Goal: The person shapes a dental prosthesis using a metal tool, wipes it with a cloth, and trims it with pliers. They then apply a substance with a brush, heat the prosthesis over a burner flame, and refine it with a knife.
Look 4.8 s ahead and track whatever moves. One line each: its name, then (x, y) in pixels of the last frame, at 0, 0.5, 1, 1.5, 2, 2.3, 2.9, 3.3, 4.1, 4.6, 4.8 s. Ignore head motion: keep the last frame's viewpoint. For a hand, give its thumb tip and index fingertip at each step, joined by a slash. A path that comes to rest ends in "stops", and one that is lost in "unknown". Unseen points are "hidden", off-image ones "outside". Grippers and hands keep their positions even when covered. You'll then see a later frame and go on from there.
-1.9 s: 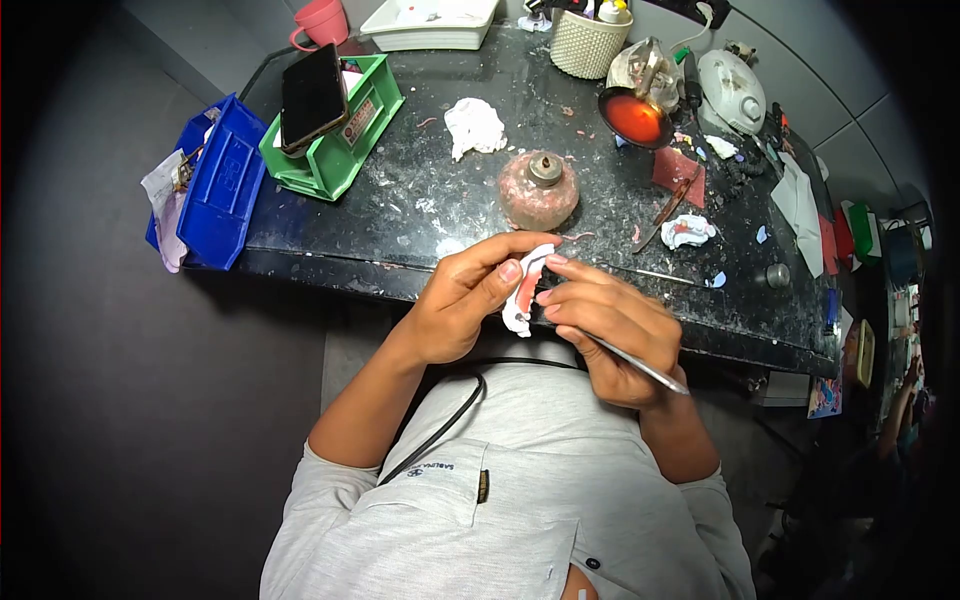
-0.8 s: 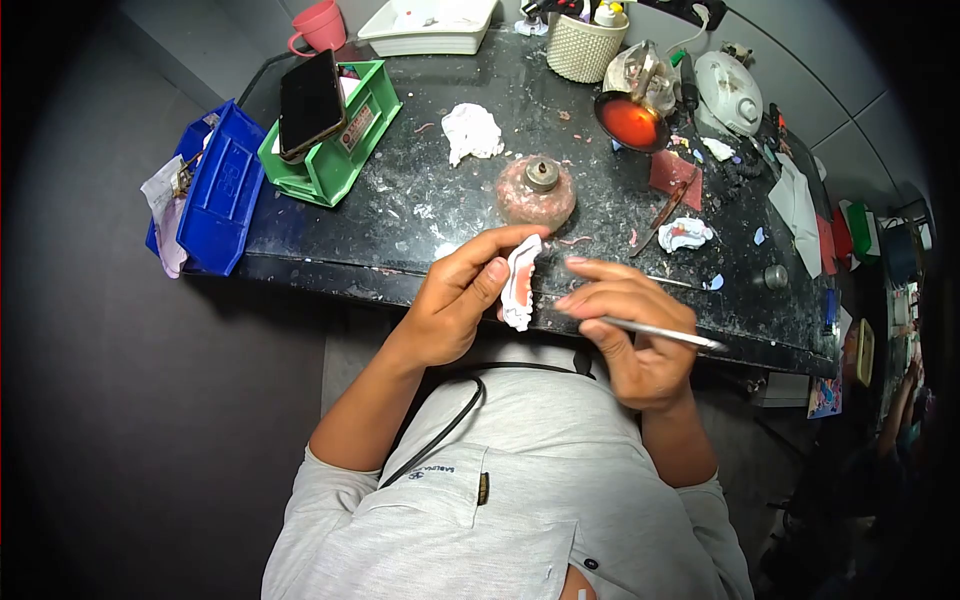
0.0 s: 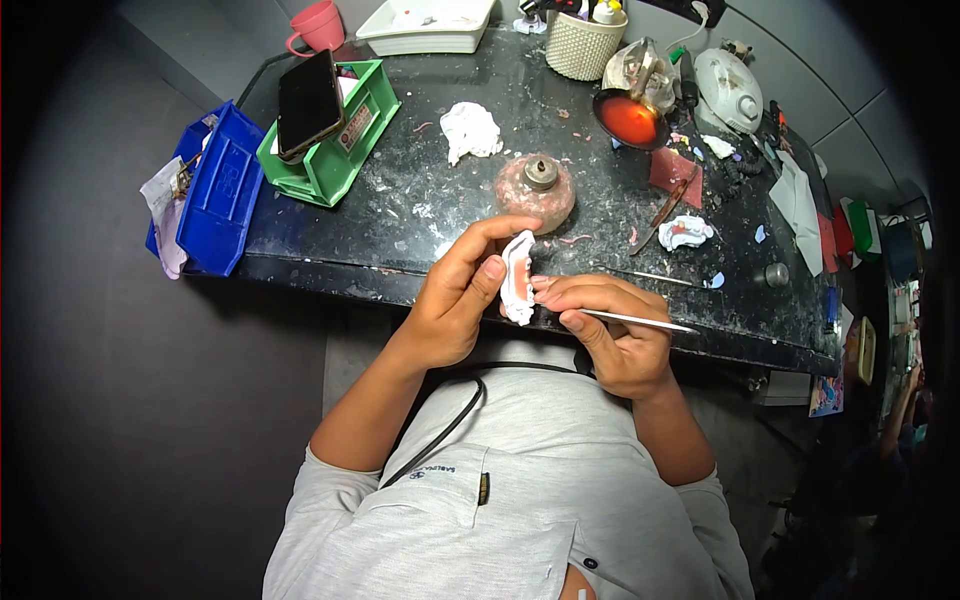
white dental cast with pink wax denture: (518, 279) (516, 283) (510, 283) (508, 274) (512, 276) (510, 273) (517, 259) (519, 250) (460, 152) (512, 126) (521, 127)
slim metal carving tool: (618, 318) (612, 309) (605, 306) (610, 300) (608, 301) (609, 303) (685, 262) (689, 264) (690, 273) stops
left hand: (505, 260)/(530, 224) (503, 257)/(536, 232) (498, 253)/(537, 233) (492, 247)/(528, 227) (499, 247)/(530, 222) (496, 247)/(524, 219) (500, 246)/(520, 198) (502, 259)/(503, 203) (447, 163)/(432, 130) (502, 147)/(497, 119) (516, 148)/(514, 122)
right hand: (562, 317)/(557, 304) (560, 313)/(550, 305) (558, 311)/(548, 307) (564, 309)/(548, 302) (564, 304)/(550, 298) (563, 305)/(550, 301) (667, 261)/(646, 265) (664, 258)/(648, 261) (663, 269)/(646, 275) (655, 276)/(642, 282) (652, 276)/(639, 282)

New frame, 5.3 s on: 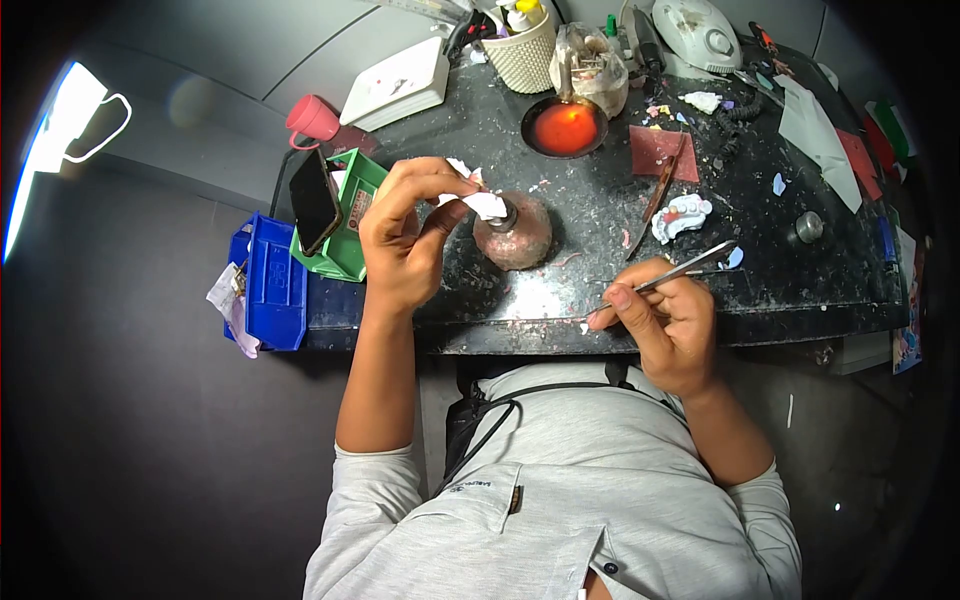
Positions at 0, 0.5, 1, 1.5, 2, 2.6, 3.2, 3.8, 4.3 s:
white dental cast with pink wax denture: (478, 202) (390, 207) (389, 232) (370, 198) (406, 214) (424, 222) (405, 221) (411, 292) (521, 356)
slim metal carving tool: (662, 279) (661, 278) (660, 234) (664, 257) stops
round glass spirit burner: (513, 232) (513, 232) (513, 232) (513, 232) (512, 243) (503, 255) (511, 249) (532, 258) (532, 258)
left hand: (465, 208)/(469, 189) (377, 221)/(373, 195) (372, 247)/(383, 224) (358, 215)/(346, 194) (389, 225)/(379, 200) (415, 236)/(412, 207) (389, 231)/(381, 195) (370, 298)/(405, 249) (462, 337)/(514, 321)
right hand: (616, 291)/(611, 298) (614, 289)/(612, 296) (668, 272)/(698, 279) (507, 278)/(535, 197) (506, 278)/(526, 200) (504, 290)/(514, 213) (503, 286)/(527, 210) (545, 316)/(567, 239) (541, 349)/(533, 318)

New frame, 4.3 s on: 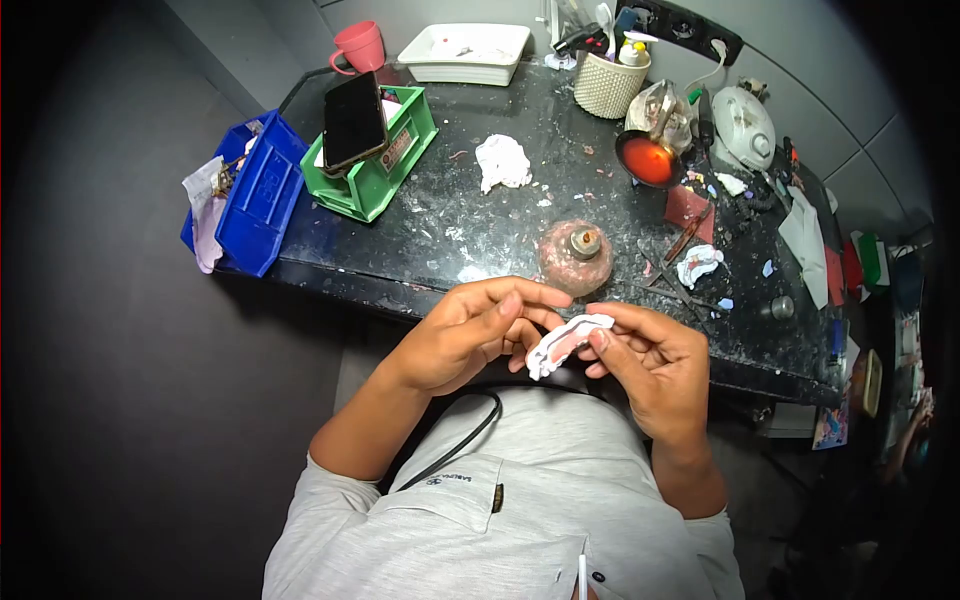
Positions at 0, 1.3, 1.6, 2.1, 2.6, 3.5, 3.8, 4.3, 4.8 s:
white dental cast with pink wax denture: (566, 342) (566, 354) (539, 337) (506, 326) (523, 342) (508, 335) (511, 325) (512, 328) (518, 341)
long metal pliers: hidden hidden hidden (847, 166) hidden (894, 179) (895, 203) (885, 185) (830, 326)
white sheet of paper: (804, 244) (804, 244) (804, 244) (822, 211) (887, 252) (869, 241) (857, 249) (844, 245) (813, 367)
left hand: (528, 307)/(566, 308) (561, 394)/(568, 292) (527, 352)/(549, 276) (483, 390)/(534, 268) (509, 431)/(547, 279) (534, 389)/(525, 275) (533, 381)/(524, 272) (536, 383)/(527, 273) (544, 398)/(536, 284)
right hand: (590, 340)/(586, 310) (623, 388)/(621, 362) (787, 204)/(793, 187) (831, 173)/(838, 172) unknown

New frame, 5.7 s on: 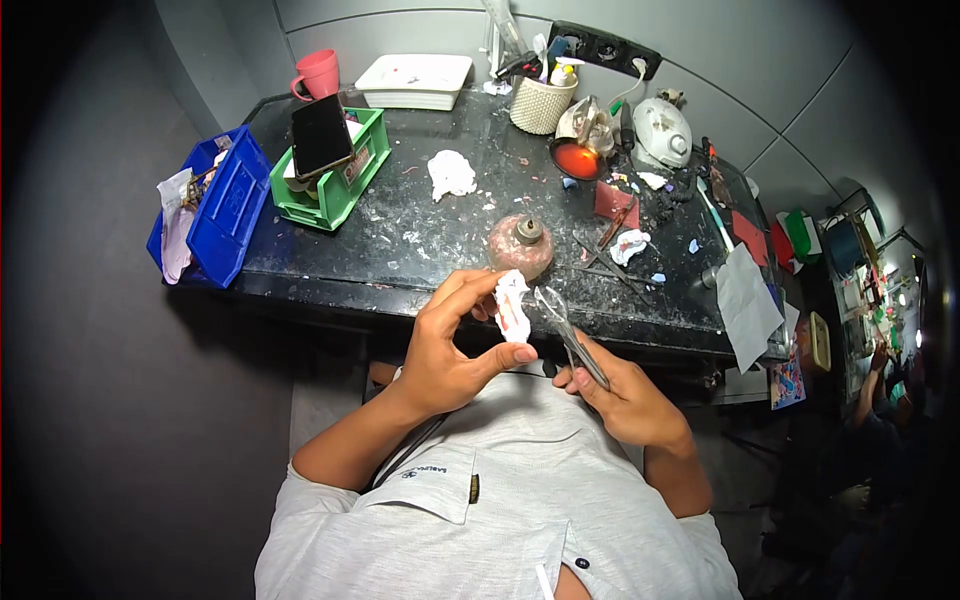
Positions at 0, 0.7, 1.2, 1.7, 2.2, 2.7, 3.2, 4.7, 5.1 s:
white dental cast with pink wax denture: (511, 307) (530, 320) (525, 318) (524, 318) (511, 307) (518, 317) (514, 313) (500, 319) (489, 310)
long metal pliers: (573, 340) (558, 348) (555, 346) (589, 325) (587, 345) (568, 357) (584, 354) (574, 355) (599, 337)
left hand: (534, 359)/(513, 278) (558, 362)/(524, 281) (534, 331)/(516, 322) (529, 316)/(522, 319) (512, 302)/(512, 318) (524, 319)/(514, 332) (519, 313)/(513, 324) (513, 324)/(516, 316) (511, 319)/(519, 303)
right hand: (572, 375)/(567, 327) (555, 368)/(548, 331) (549, 380)/(567, 364) (575, 365)/(586, 362) (584, 390)/(588, 328) (576, 393)/(576, 327) (578, 372)/(591, 372) (586, 386)/(577, 330) (598, 363)/(605, 313)

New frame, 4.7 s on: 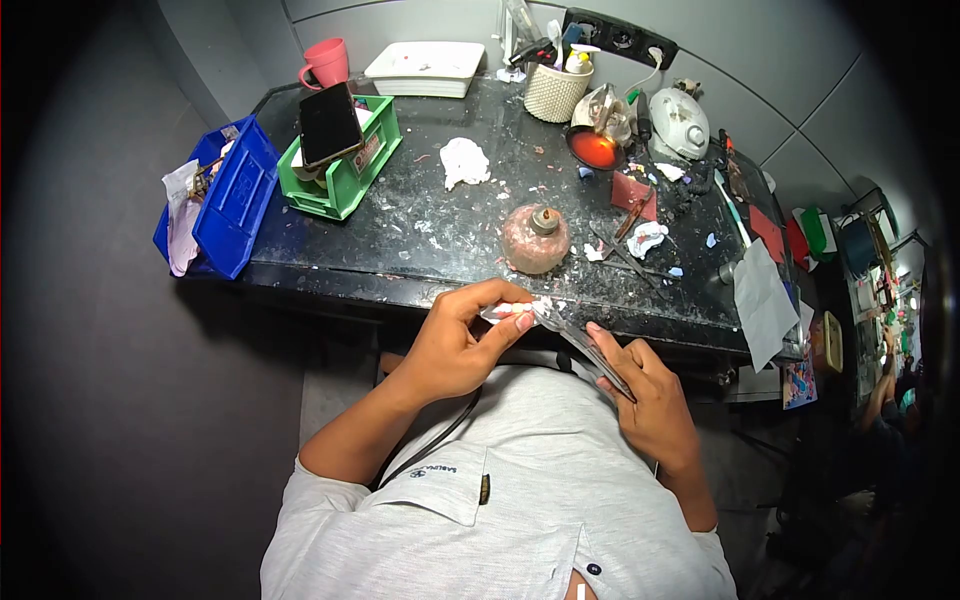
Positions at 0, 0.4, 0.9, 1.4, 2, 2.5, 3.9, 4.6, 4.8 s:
white dental cast with pink wax denture: (514, 312) (503, 303) (483, 236) (449, 231) (423, 206) (445, 199) (450, 200) (452, 217) (453, 217)
round glass spirit burner: (535, 238) (535, 238) (535, 238) (535, 238) (530, 230) (535, 246) (537, 245) (525, 260) (526, 259)
long metal pliers: (590, 349) (614, 332) (693, 286) (696, 273) stops
left hand: (528, 318)/(531, 310) (526, 313)/(534, 297) (460, 239)/(479, 224) (396, 209)/(462, 228) (410, 204)/(412, 182) (436, 204)/(422, 187) (435, 205)/(436, 197) (436, 213)/(446, 212) (437, 212)/(443, 211)
right hand: (601, 383)/(594, 325) (613, 360)/(623, 308) (687, 312)/(709, 286) (625, 290)/(649, 255) (525, 265)/(564, 209) (529, 281)/(559, 219) (530, 276)/(564, 219) (523, 298)/(547, 225) (523, 299)/(547, 226)

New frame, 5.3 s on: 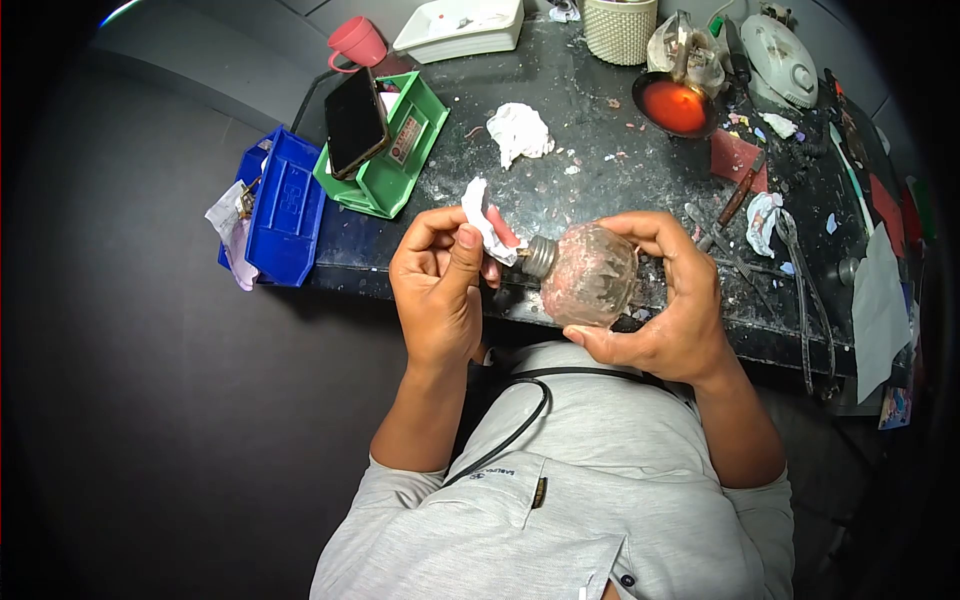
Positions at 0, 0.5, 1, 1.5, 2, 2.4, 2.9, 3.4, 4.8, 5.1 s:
white dental cast with pink wax denture: (489, 225) (490, 226) (475, 224) (476, 229) (509, 243) (519, 250) (517, 262) (505, 278) (521, 269) (519, 270)
round glass spirit burner: (583, 274) (583, 274) (600, 245) (613, 225) stops
wooden-handled knife: (734, 202) (734, 202) (734, 202) (734, 202) hidden hidden hidden hidden (785, 167) (806, 184)
left hand: (468, 228)/(472, 214) (465, 227)/(476, 218) (444, 224)/(466, 218) (452, 231)/(475, 209) (476, 243)/(508, 211) (491, 252)/(521, 216) (484, 260)/(530, 217) (470, 279)/(525, 220) (491, 275)/(519, 224) (488, 271)/(524, 227)
right hand: (577, 328)/(608, 232) (578, 327)/(609, 230) (591, 290)/(629, 209) (641, 269)/(681, 215) (721, 193)/(729, 192) (744, 189)/(757, 188) (738, 198)/(751, 200) (743, 189)/(769, 194) (786, 149)/(788, 158) (819, 184)/(815, 184)

